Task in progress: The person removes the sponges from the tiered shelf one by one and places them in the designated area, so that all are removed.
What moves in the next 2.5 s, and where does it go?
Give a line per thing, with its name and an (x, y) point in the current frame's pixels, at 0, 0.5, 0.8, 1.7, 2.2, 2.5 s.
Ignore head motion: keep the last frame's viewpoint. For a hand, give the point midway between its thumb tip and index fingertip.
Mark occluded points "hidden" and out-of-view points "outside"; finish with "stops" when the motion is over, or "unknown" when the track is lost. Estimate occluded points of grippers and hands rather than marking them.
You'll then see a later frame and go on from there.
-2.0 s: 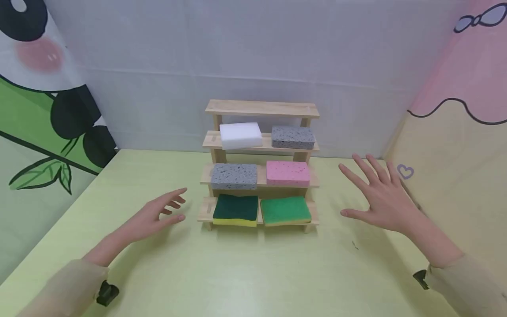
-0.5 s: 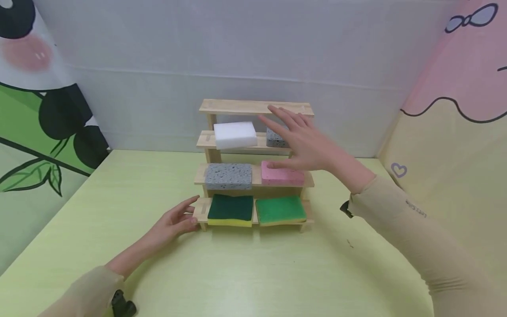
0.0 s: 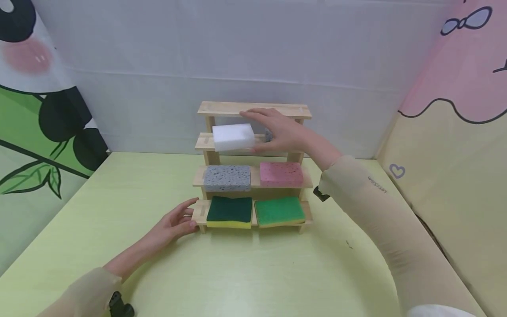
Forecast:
white sponge: (234, 137) (233, 137) (233, 137) (230, 135) (233, 125) (240, 123)
right hand: (238, 133) (223, 136) (222, 137) (222, 135) (225, 125) (231, 123)

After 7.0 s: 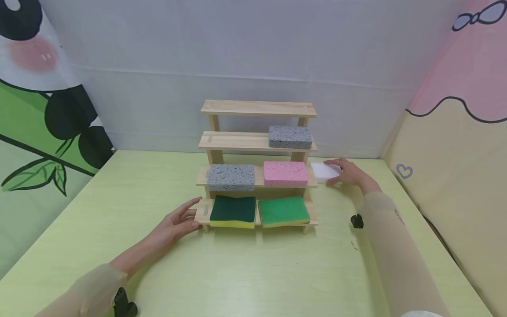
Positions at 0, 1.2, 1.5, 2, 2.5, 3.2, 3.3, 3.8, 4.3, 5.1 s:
gray speckled sponge: (290, 137) (290, 137) (290, 137) (290, 137) (290, 137) (290, 137) (290, 137) (291, 136) (299, 139) (337, 136)
right hand: (318, 172) (318, 167) (319, 160) (317, 144) (315, 133) (298, 136) (297, 137) (298, 138) (306, 141) (344, 139)

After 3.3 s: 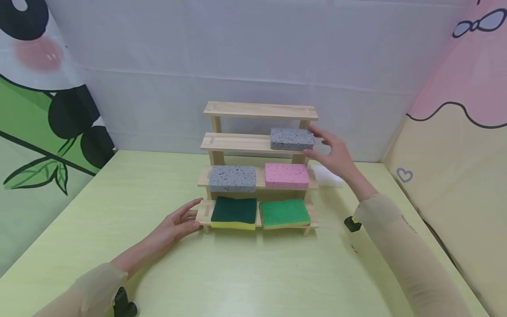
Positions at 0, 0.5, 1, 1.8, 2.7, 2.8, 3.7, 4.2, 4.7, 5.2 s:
gray speckled sponge: (292, 138) (292, 139) (300, 142) (338, 139) (367, 156) (367, 157) (364, 175) (363, 178) stops
right hand: (299, 139) (299, 140) (307, 143) (345, 142) (373, 155) (372, 156) (367, 173) (366, 178) stops

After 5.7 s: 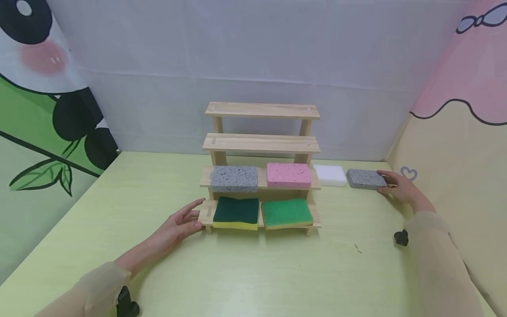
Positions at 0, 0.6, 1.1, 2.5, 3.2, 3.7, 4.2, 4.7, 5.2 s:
right hand: (370, 180) (369, 180) (369, 179) (345, 158) (314, 163) (282, 177) (256, 180) (241, 176) (238, 175)

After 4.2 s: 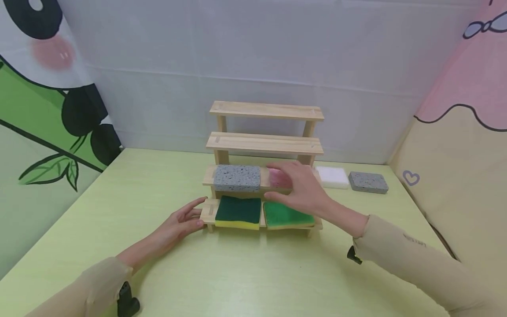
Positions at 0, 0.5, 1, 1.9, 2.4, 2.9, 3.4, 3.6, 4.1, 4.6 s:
gray speckled sponge: (237, 178) (237, 178) (237, 178) (244, 170) (262, 159) (294, 149) (318, 145) (329, 147) (346, 155) (347, 172)
right hand: (259, 180) (244, 176) (241, 175) (249, 168) (268, 161) (300, 151) (324, 146) (334, 147) (351, 156) (351, 173)

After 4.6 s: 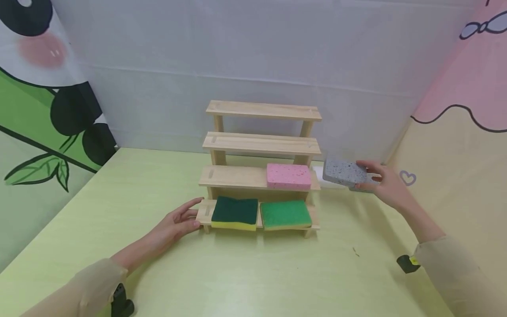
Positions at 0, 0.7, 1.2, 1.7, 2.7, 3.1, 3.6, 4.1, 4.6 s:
gray speckled sponge: (345, 173) (338, 194) (336, 201) stops
right hand: (348, 174) (340, 193) (337, 199) (336, 202) (337, 203) (334, 191) (317, 180) (302, 175) (302, 174)

